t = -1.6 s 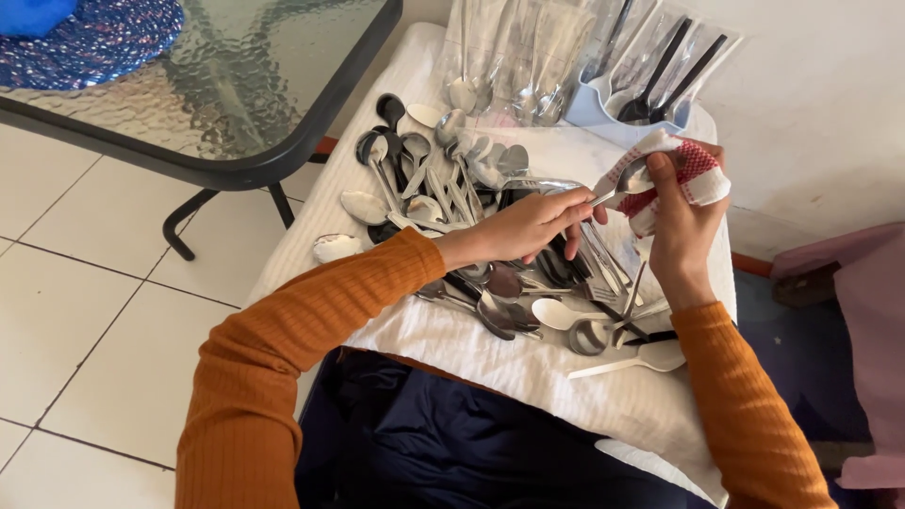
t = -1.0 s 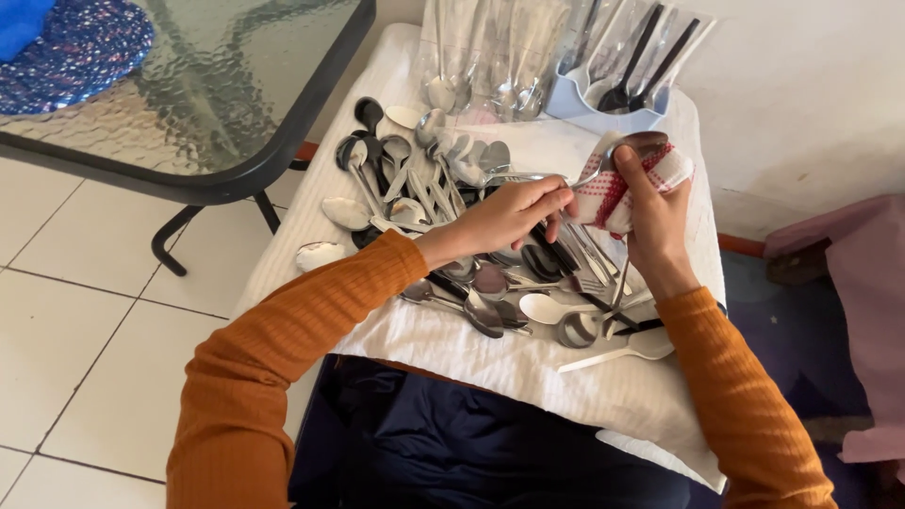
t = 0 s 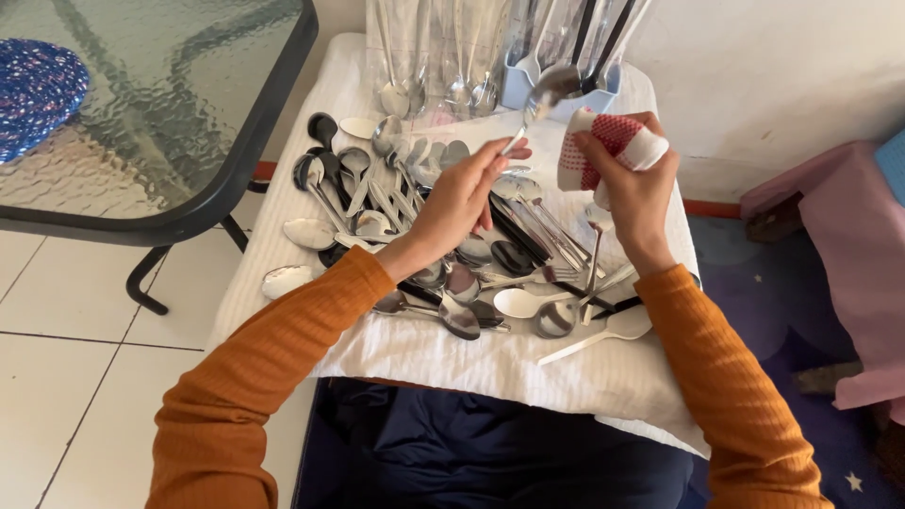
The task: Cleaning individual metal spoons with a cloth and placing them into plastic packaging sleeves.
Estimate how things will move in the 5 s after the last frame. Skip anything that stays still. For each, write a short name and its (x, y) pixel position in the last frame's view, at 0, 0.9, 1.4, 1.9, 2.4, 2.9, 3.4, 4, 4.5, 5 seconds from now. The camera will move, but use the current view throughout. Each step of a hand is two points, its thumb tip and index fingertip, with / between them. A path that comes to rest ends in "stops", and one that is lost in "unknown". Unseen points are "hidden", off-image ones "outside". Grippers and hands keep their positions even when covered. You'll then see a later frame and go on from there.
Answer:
metal spoon: (522, 131) (543, 152) (532, 155) (503, 144) (508, 148) (496, 146) (515, 144) (530, 172) stops
red and white checked cloth: (608, 144) (596, 146) (570, 158) (519, 201) (523, 194) (508, 214) (539, 183) (569, 162) (585, 148) (597, 137)
left hand: (499, 166)/(520, 140) (508, 194)/(526, 163) (513, 181)/(528, 148) (491, 155)/(513, 135) (492, 154)/(524, 140) (478, 143)/(509, 130) (517, 184)/(529, 143) (523, 221)/(542, 165) stops
right hand: (572, 136)/(601, 130) (561, 136)/(590, 127) (541, 153)/(558, 142) (502, 199)/(506, 182) (511, 198)/(515, 173) (493, 227)/(494, 194) (527, 179)/(532, 161) (546, 154)/(554, 138) (561, 142)/(575, 128) (576, 129)/(596, 119)

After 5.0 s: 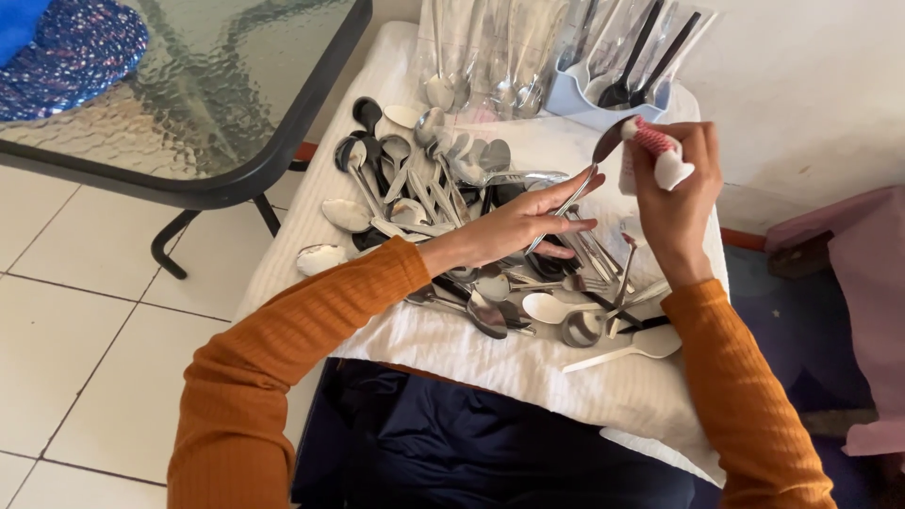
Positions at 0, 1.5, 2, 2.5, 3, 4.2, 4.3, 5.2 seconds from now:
metal spoon: (587, 180) (579, 183) (579, 182) (595, 186) (595, 185) (606, 169) (606, 168) (605, 156)
red and white checked cloth: (653, 151) (629, 164) (666, 149) (672, 155) (665, 164) (630, 190) (625, 190) (606, 190)
left hand: (571, 225)/(602, 166) (559, 228)/(585, 181) (564, 218)/(590, 174) (574, 213)/(604, 202) (571, 211)/(599, 206) (562, 190)/(570, 186) (563, 190)/(570, 187) (565, 183)/(557, 181)
right hand: (633, 140)/(655, 133) (614, 157)/(627, 141) (644, 135)/(663, 120) (643, 133)/(649, 135) (644, 138)/(645, 140) (667, 121)/(648, 134) (629, 136)/(631, 140) (593, 160)/(597, 166)

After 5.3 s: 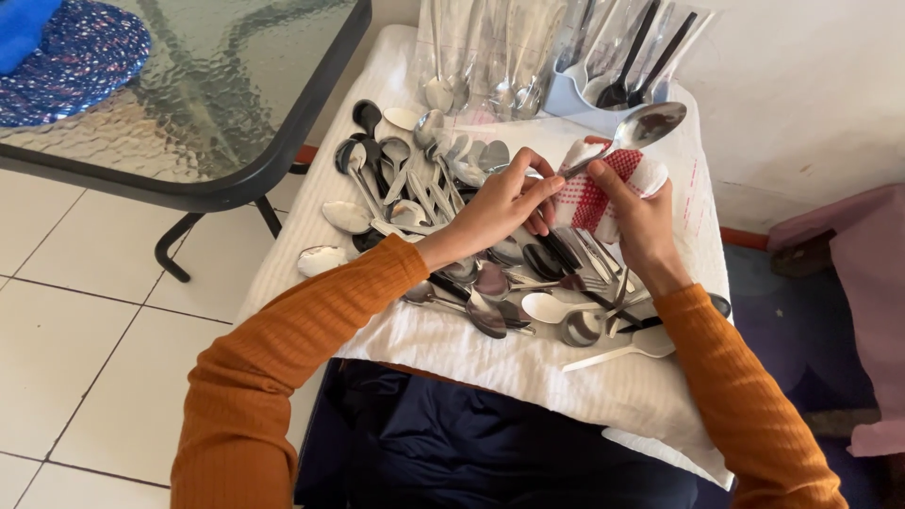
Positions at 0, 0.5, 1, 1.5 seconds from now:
metal spoon: (600, 154) (606, 152) (559, 160) (546, 137)
red and white checked cloth: (601, 188) (592, 190) (587, 210) (625, 181)
left hand: (561, 181)/(553, 180) (566, 187)/(556, 154) (562, 166)/(587, 151) (544, 156)/(560, 131)
right hand: (591, 162)/(595, 164) (567, 172)/(565, 162) (562, 189)/(558, 195) (596, 172)/(613, 159)

